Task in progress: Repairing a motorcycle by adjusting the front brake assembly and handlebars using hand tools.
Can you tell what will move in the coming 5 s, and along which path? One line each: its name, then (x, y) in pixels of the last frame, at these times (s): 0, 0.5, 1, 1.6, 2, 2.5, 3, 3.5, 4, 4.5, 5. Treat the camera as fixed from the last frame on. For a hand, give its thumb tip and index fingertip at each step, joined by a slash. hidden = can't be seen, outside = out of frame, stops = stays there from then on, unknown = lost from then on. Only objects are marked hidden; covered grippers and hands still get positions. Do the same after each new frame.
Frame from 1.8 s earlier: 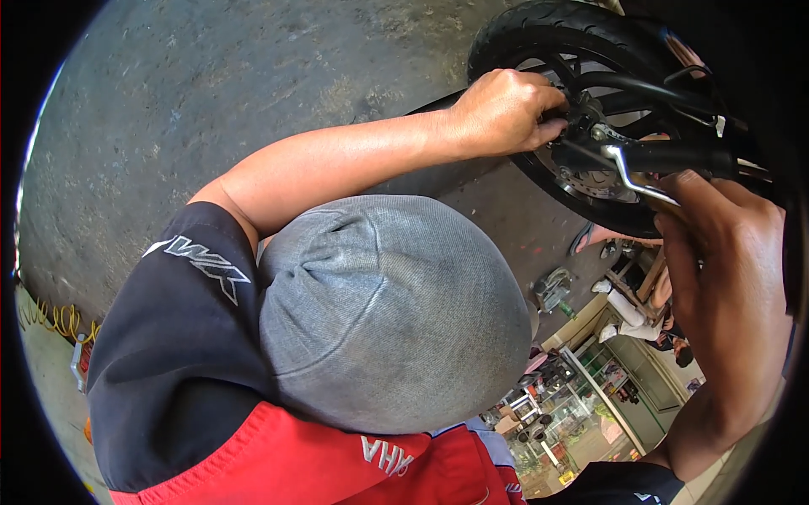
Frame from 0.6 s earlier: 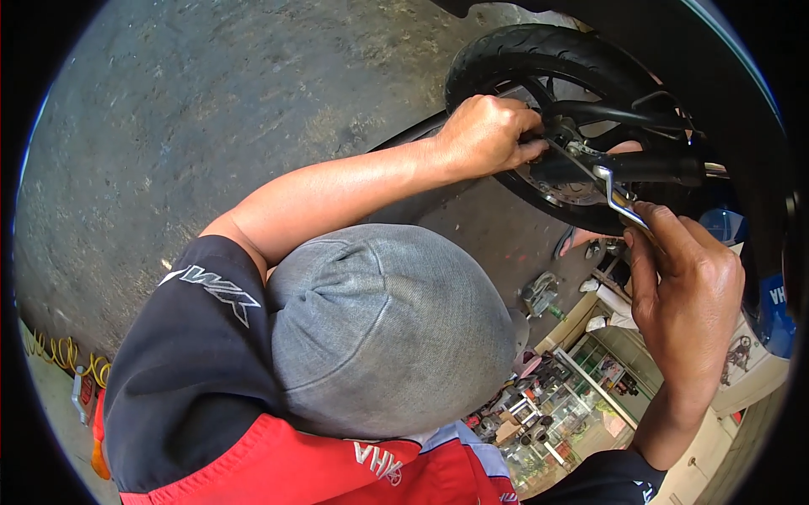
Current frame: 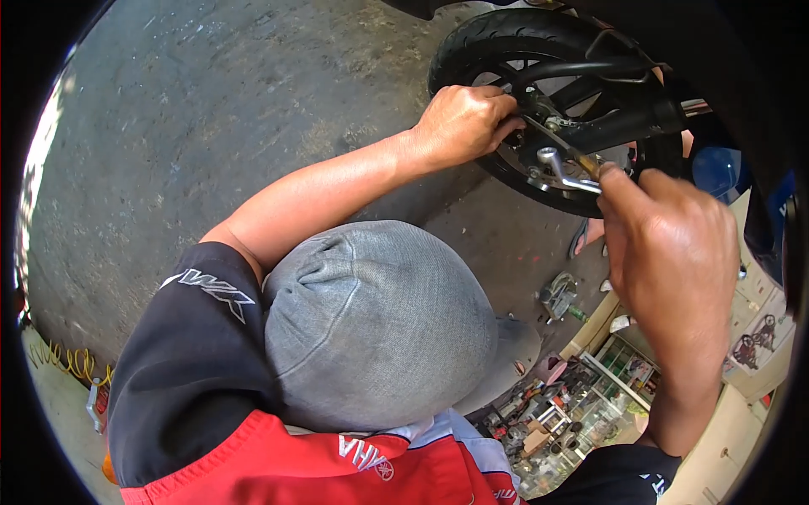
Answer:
silver offset ring wrench: (584, 186) (625, 217) (544, 205) (452, 198) (451, 193) (405, 204) (448, 152) (444, 125) (453, 131) (494, 150) (580, 154)
screwdriver with amber handle: (575, 154) (593, 199) (527, 220) (431, 251) (431, 251) hidden hidden hidden hidden hidden hidden
small metal brake part: hidden (473, 129) outside hidden hidden hidden hidden hidden hidden hidden hidden
left hand: (519, 128)/(509, 114) (477, 139)/(464, 132) outside outside (396, 168)/(397, 160) (424, 148)/(430, 148) (466, 74)/(460, 79) (550, 42)/(549, 19) (565, 55)/(535, 2) (569, 62)/(553, 7) (486, 54)/(461, 18)
right hand: (626, 205)/(622, 183) (601, 251)/(607, 233) (424, 260)/(431, 250) (452, 199)/(444, 183) (451, 188)/(447, 164) (426, 218)/(420, 199) (442, 139)/(427, 149) (442, 109)/(426, 114) (499, 130)/(448, 132) (511, 135)/(487, 158) (619, 161)/(565, 137)

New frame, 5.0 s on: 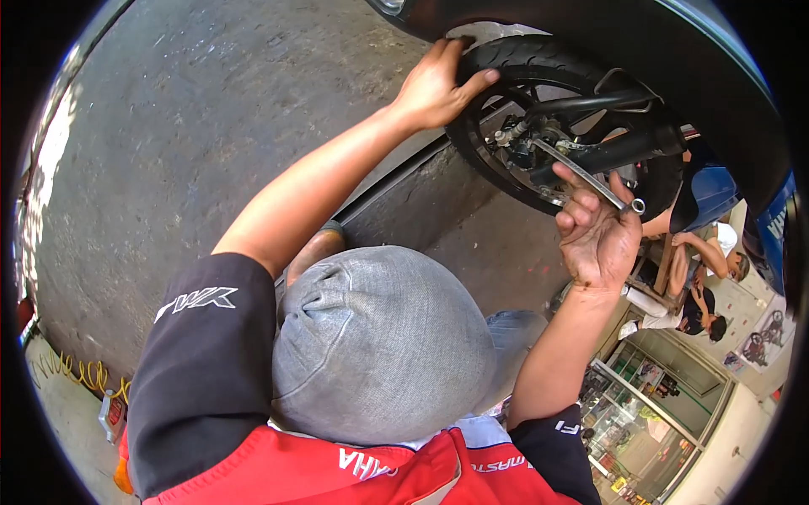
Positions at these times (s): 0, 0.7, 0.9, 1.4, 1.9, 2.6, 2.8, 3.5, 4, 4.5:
silver offset ring wrench: (585, 175) (599, 150) (609, 158) (448, 229) (455, 226) (469, 180) (449, 159) (576, 175) (577, 185) (495, 224)
left hand: (495, 78)/(469, 42) (421, 250)/(414, 244) (418, 242)/(412, 237) (409, 223)/(403, 217) (377, 268)/(372, 255) (371, 265)/(366, 253) (371, 265)/(366, 253) (374, 270)/(367, 258) (373, 272)/(365, 261) (370, 272)/(361, 261)
right hand: (621, 181)/(571, 160) (620, 148)/(602, 142) (628, 172)/(618, 157) (459, 281)/(455, 248) (453, 231)/(451, 226) (477, 160)/(476, 156) (471, 144)/(463, 141) (597, 163)/(541, 147) (595, 181)/(571, 174) (501, 249)/(494, 246)

